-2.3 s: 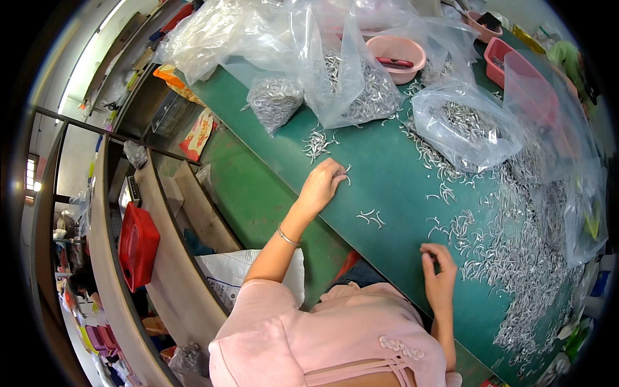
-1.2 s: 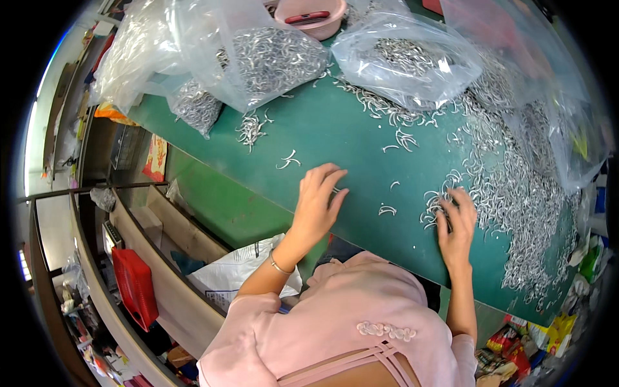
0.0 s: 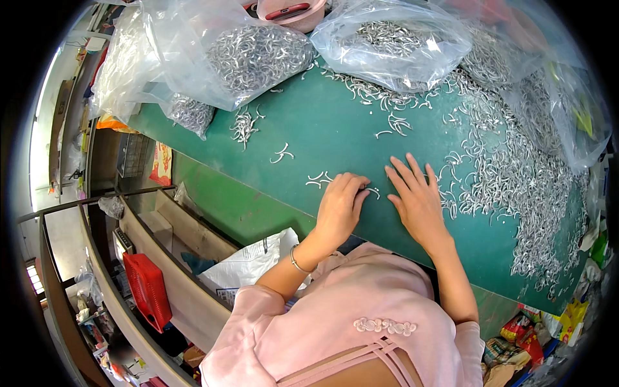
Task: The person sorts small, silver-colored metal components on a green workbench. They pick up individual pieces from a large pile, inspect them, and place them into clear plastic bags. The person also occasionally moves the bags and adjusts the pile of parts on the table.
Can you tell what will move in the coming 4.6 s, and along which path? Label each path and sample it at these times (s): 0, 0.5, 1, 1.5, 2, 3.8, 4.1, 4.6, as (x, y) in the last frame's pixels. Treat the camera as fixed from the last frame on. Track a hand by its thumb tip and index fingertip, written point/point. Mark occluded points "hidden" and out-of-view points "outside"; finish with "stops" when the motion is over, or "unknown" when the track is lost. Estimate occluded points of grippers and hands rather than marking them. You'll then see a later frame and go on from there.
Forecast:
left hand: (364, 190)/(366, 184) (328, 184)/(335, 174) (306, 179)/(307, 170) (283, 166)/(283, 159) (237, 135)/(236, 127) (341, 133)/(340, 112) (402, 191)/(415, 159) (409, 210)/(431, 195)
right hand: (395, 196)/(392, 170) (380, 199)/(380, 188) (367, 178)/(365, 171) (349, 174)/(346, 165) (413, 118)/(422, 95) (430, 138)/(436, 116) (463, 189)/(482, 167) (468, 220)/(473, 210)

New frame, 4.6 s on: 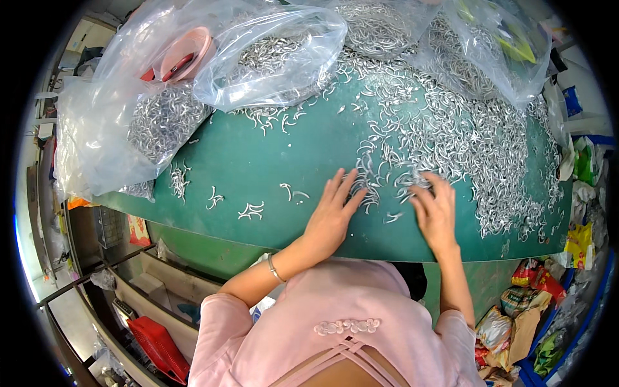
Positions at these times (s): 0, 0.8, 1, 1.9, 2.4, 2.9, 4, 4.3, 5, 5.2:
left hand: (346, 211)/(363, 190) (357, 203)/(362, 186) (355, 203)/(362, 185) (351, 198)/(359, 183) (358, 223)/(364, 202) (351, 218)/(356, 210) (355, 233)/(356, 226) (355, 235)/(358, 229) (336, 199)/(334, 179) (334, 197)/(331, 176)
right hand: (413, 200)/(413, 189) (402, 202)/(402, 185) (416, 178)/(421, 160) (406, 200)/(407, 193) (386, 206)/(385, 202) (379, 174)/(384, 170) (354, 191)/(356, 181) (381, 162)/(386, 140) (370, 165)/(372, 156) (366, 156)/(370, 148)

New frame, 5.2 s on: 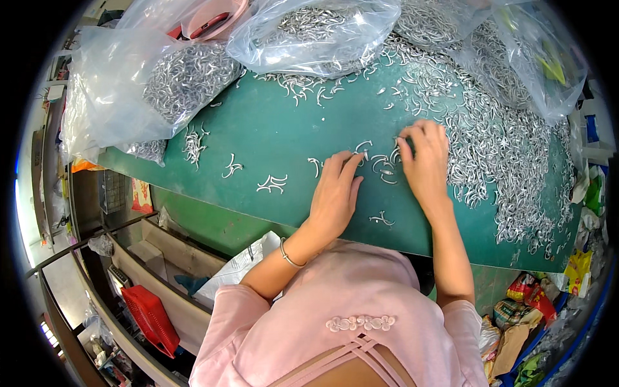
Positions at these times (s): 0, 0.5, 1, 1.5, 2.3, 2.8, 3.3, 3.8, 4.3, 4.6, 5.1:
bunch of curved silver metal pieces: hidden hidden hidden hidden hidden hidden (360, 169) (381, 181) (381, 182) (380, 180) (360, 193)
left hand: (361, 179)/(362, 157) (372, 172)/(374, 161) (375, 197)/(375, 193) (381, 209)/(393, 196) (357, 170)/(356, 154) (364, 168)/(368, 152) (365, 166)/(369, 153) (375, 170)/(394, 163) (361, 157)/(395, 160) (365, 162)/(392, 159) (362, 192)/(374, 181)
right hand: (399, 142)/(404, 135) (405, 160)/(407, 153) (440, 156)/(441, 150) (420, 183)/(421, 172) (431, 147)/(434, 146) (400, 154)/(405, 149) (404, 155)/(412, 151) (424, 140)/(430, 138) (399, 175)/(401, 171) (400, 182)/(402, 169) (374, 197)/(377, 191)

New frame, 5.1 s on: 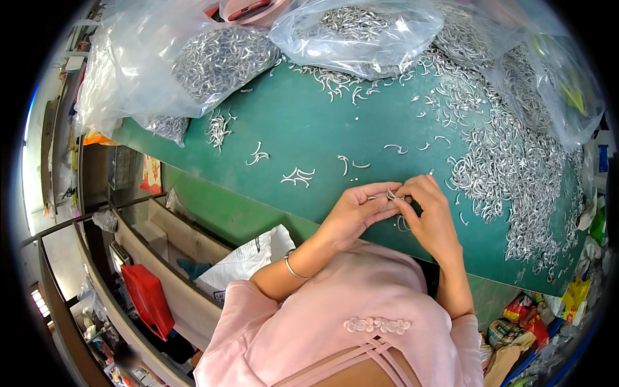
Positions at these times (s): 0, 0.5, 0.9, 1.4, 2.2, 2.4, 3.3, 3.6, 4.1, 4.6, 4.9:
bunch of curved silver metal pieces: (385, 195) (388, 202) (390, 208) (387, 202) (374, 202) (371, 202) (386, 202) (382, 201) (375, 202) (375, 207) (374, 209)
left hand: (387, 195)/(398, 185) (391, 212)/(410, 207) (385, 190)/(404, 188) (386, 190)/(399, 182) (377, 182)/(393, 184) (379, 185)/(393, 182) (396, 180)/(410, 182) (399, 197)/(410, 195) (383, 180)/(397, 182) (386, 184)/(400, 185) (384, 186)/(398, 187)
right hand: (399, 202)/(402, 196) (423, 191)/(425, 189) (409, 208)/(412, 201) (417, 199)/(424, 194) (403, 155)/(408, 143) (411, 162)/(415, 154) (429, 181)/(433, 176) (420, 185)/(426, 164) (473, 198)/(477, 180) (420, 165)/(430, 156) (430, 161)/(435, 160)

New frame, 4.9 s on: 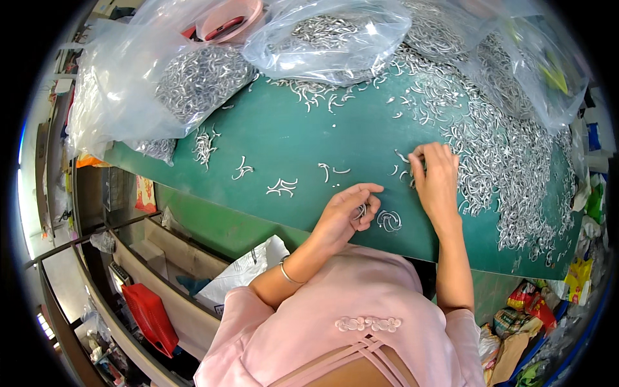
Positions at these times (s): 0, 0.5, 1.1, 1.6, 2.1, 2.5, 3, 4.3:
bunch of curved silver metal pieces: (359, 212) (353, 216) (329, 225) (328, 223) (358, 214) (365, 210) (367, 210) (369, 213)
left hand: (366, 189)/(381, 189) (359, 196)/(373, 194) (333, 207)/(346, 201) (333, 204)/(346, 198) (362, 198)/(376, 194) (367, 194)/(376, 182) (367, 193)/(377, 184) (373, 199)/(383, 192)
right hand: (412, 160)/(417, 158) (418, 154)/(420, 147) (296, 147)/(285, 131) (408, 139)/(412, 116) (473, 186)/(475, 175) (412, 183)/(416, 172) (396, 207)/(401, 181) (450, 185)/(455, 181)

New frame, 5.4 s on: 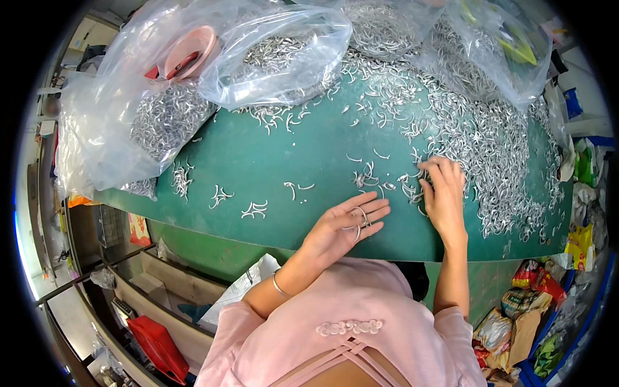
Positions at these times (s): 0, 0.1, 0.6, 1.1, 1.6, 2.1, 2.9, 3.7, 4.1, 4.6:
bunch of curved silver metal pieces: (359, 221) (358, 218) (358, 217) (357, 217) (351, 216) (360, 221) (361, 222) (366, 215) (339, 228) hidden
left hand: (358, 204)/(377, 194) (347, 192)/(378, 188) (338, 187)/(377, 185) (352, 208)/(372, 179) (356, 211)/(370, 184) (360, 215)/(374, 188) (364, 216)/(375, 187) (365, 215)/(375, 182) (340, 211)/(350, 186) (243, 200)/(252, 185)
right hand: (424, 179)/(423, 172) (419, 175)/(421, 168) (419, 171)/(421, 167) (413, 176)/(417, 171) (432, 168)/(432, 163) (431, 172)/(434, 167) (396, 191)/(397, 182) (370, 216)/(375, 208) (379, 201)/(381, 199) (376, 200)/(378, 199)

